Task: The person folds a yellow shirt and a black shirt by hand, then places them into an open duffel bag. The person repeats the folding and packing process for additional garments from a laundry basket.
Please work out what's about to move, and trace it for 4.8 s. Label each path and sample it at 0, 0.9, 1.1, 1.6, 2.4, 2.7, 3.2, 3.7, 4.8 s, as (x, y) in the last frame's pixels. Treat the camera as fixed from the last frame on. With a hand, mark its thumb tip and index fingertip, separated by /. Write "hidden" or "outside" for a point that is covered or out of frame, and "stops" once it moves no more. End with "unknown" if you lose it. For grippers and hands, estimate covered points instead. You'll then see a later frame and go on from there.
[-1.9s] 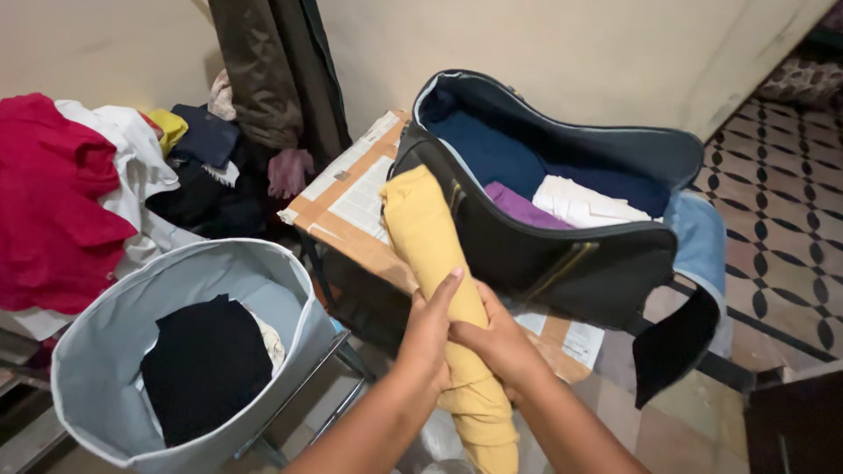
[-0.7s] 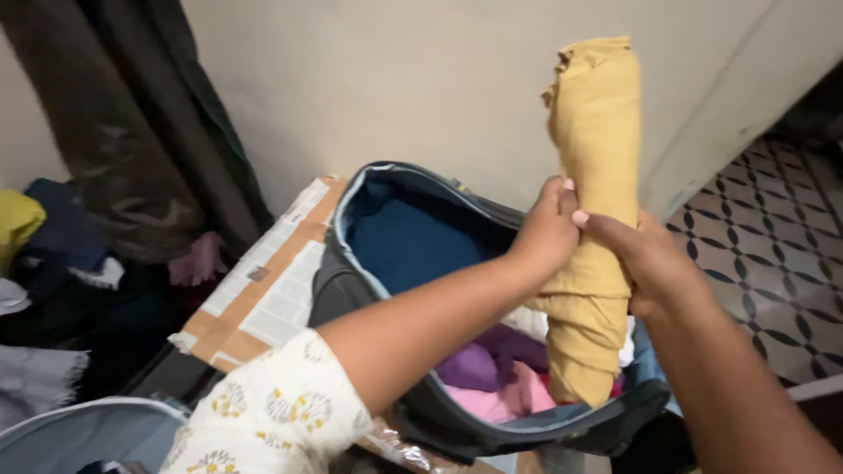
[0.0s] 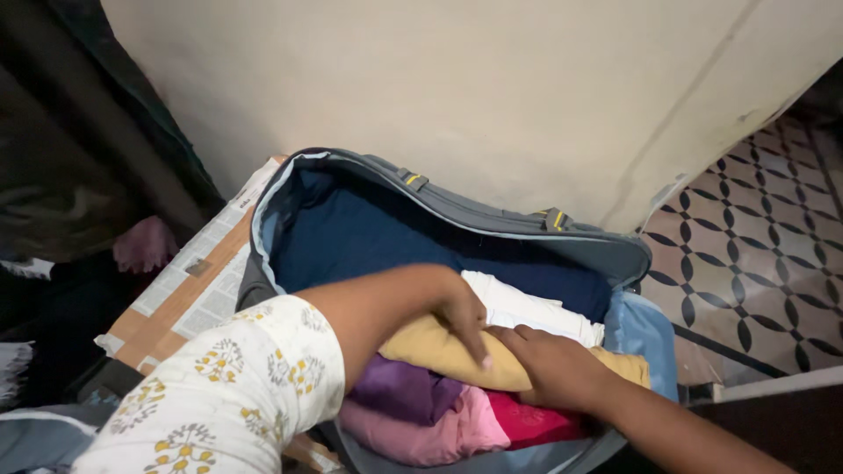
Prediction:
rolled yellow shirt: (490, 359) (493, 361) (490, 352) (490, 360) (427, 352) (427, 352) (427, 352) (427, 352) hidden
left hand: (489, 343)/(468, 348) (389, 347)/(405, 337) (391, 339)/(406, 326) (395, 347)/(417, 341) (305, 295)/(315, 290) (308, 307)/(310, 309) (322, 292)/(323, 304) (231, 338)/(208, 308) outside
right hand: (520, 401)/(485, 330) (578, 397)/(573, 371) (569, 387)/(567, 365) (538, 394)/(545, 371) (371, 308)/(368, 261) (375, 295)/(350, 243) (407, 268)/(388, 236) (340, 272)/(342, 239) outside

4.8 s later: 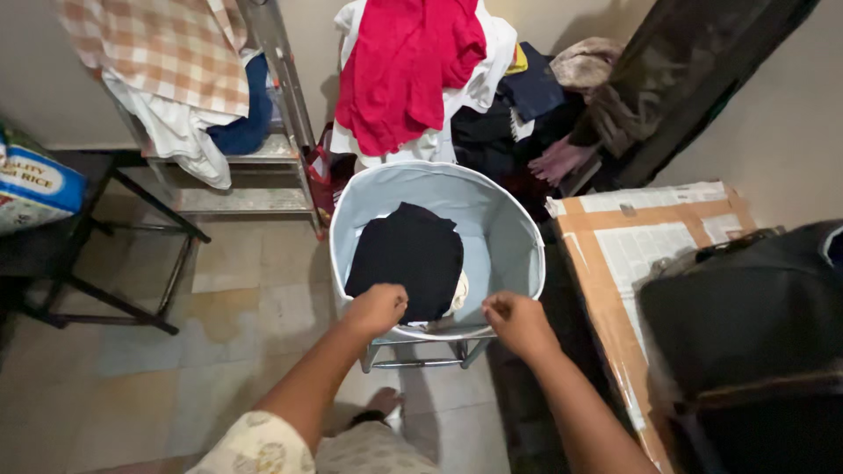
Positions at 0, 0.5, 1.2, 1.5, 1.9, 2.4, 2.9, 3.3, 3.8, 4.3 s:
black garment: (406, 261) (406, 261) (408, 277) (410, 274) (398, 260) (440, 342) (532, 404) (514, 460) outside outside
left hand: (403, 307)/(403, 305) (397, 279)/(396, 280) (381, 313)/(380, 313) (396, 294)/(394, 294) (413, 269)/(432, 275) (463, 285)/(491, 300) (586, 382)/(581, 354) (552, 402)/(597, 335) (545, 348)/(581, 348) (546, 319)/(572, 317)
right hand: (488, 309)/(489, 304) (451, 279)/(452, 275) (428, 266)/(436, 234) (434, 265)/(430, 248) (414, 304)/(405, 280) (526, 327)/(507, 329) (583, 376)/(559, 367) (585, 466)/(593, 400) outside outside

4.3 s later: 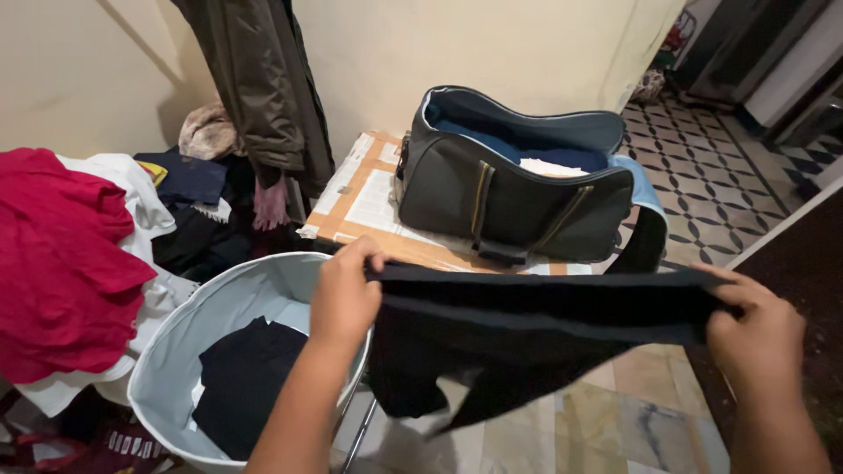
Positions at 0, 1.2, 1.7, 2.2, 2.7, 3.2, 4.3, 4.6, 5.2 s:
black garment: (520, 329) (533, 357) (469, 340) (456, 366) (474, 345) (507, 328) (484, 337) (491, 343) (480, 397)
left hand: (366, 282)/(372, 264) (375, 298)/(350, 288) (415, 294)/(433, 283) (475, 322)/(476, 304) (435, 303)/(432, 290) (439, 250)/(459, 229) (434, 305)/(422, 291) (423, 307)/(424, 286) (423, 374)/(431, 325)
right hand: (725, 313)/(699, 278) (738, 328)/(760, 328) (553, 298)/(548, 297) (487, 339)/(502, 326) (548, 338)/(561, 319) (589, 256)/(579, 233) (569, 332)/(560, 322) (571, 338)/(570, 309) (550, 389)/(532, 352)

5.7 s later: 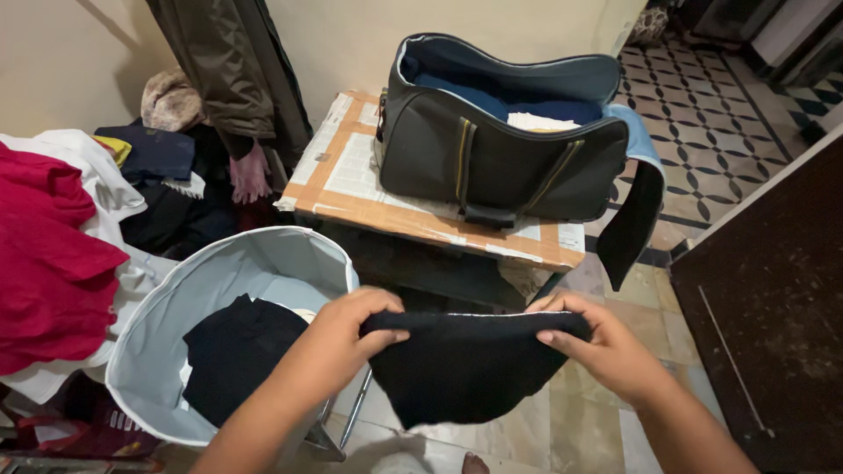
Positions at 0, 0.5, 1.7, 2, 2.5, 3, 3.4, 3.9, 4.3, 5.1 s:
black garment: (468, 358) (473, 333) (457, 314) (451, 297) (455, 319) (448, 316) (456, 308) (454, 316) (453, 315) (450, 301)
left hand: (406, 337)/(400, 315) (409, 328)/(419, 293) (407, 284)/(395, 268) (400, 265)/(386, 242) (404, 302)/(407, 249) (393, 286)/(405, 248) (399, 285)/(397, 261) (387, 274)/(371, 247) (374, 277)/(398, 252) (408, 290)/(402, 232)
right hand: (542, 336)/(543, 332) (533, 339)/(528, 310) (511, 282)/(510, 275) (513, 273)/(513, 268) (505, 306)/(504, 264) (508, 296)/(504, 264) (510, 288)/(510, 273) (512, 287)/(523, 279) (522, 267)/(513, 268) (508, 294)/(506, 261)

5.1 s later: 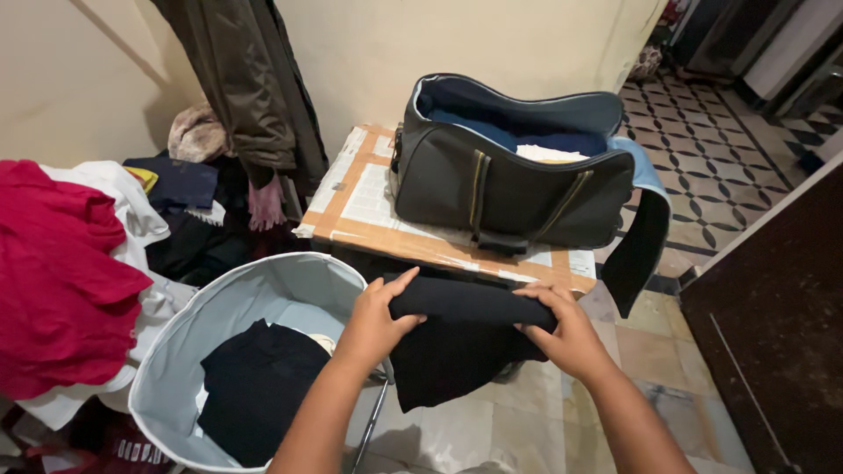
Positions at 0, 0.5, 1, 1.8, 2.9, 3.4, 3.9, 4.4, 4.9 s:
black garment: (464, 332) (476, 343) (477, 337) (477, 333) (460, 352) (486, 376) (485, 390) (525, 365) (515, 342)
left hand: (422, 321)/(416, 264) (430, 308)/(421, 280) (413, 298)/(403, 266) (409, 271)/(415, 278) (468, 323)/(447, 312) (491, 354)/(468, 319) (492, 371)/(466, 327) (416, 311)/(408, 307) (436, 305)/(427, 300)
right hand: (521, 326)/(518, 293) (535, 320)/(539, 303) (537, 303)/(546, 291) (547, 287)/(549, 277) (549, 301)/(549, 303) (484, 341)/(500, 334) (491, 367)/(486, 343) (532, 340)/(536, 322) (535, 334)/(535, 320)

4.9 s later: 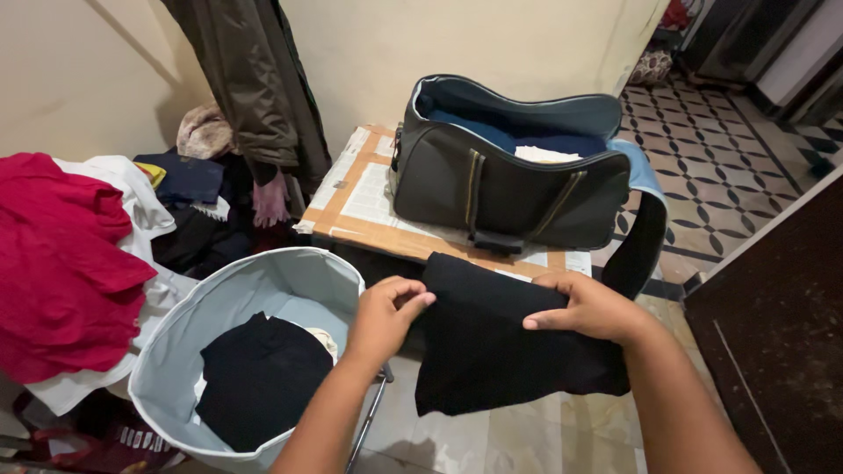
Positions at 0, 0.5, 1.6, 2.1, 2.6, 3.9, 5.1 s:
black garment: (507, 336) (507, 353) (492, 297) (510, 341) (490, 339) (476, 349) (451, 321)
left hand: (430, 298)/(421, 293) (453, 330)/(448, 292) (550, 391)/(537, 345) (509, 338)/(515, 273) (442, 331)/(472, 281) (473, 344)/(458, 323) (462, 277)/(467, 277)
right hand: (527, 328)/(528, 315) (533, 329)/(529, 315) (513, 281)/(510, 269) (517, 314)/(506, 278) (550, 336)/(508, 287) (558, 289)/(536, 265) (540, 300)/(542, 299)

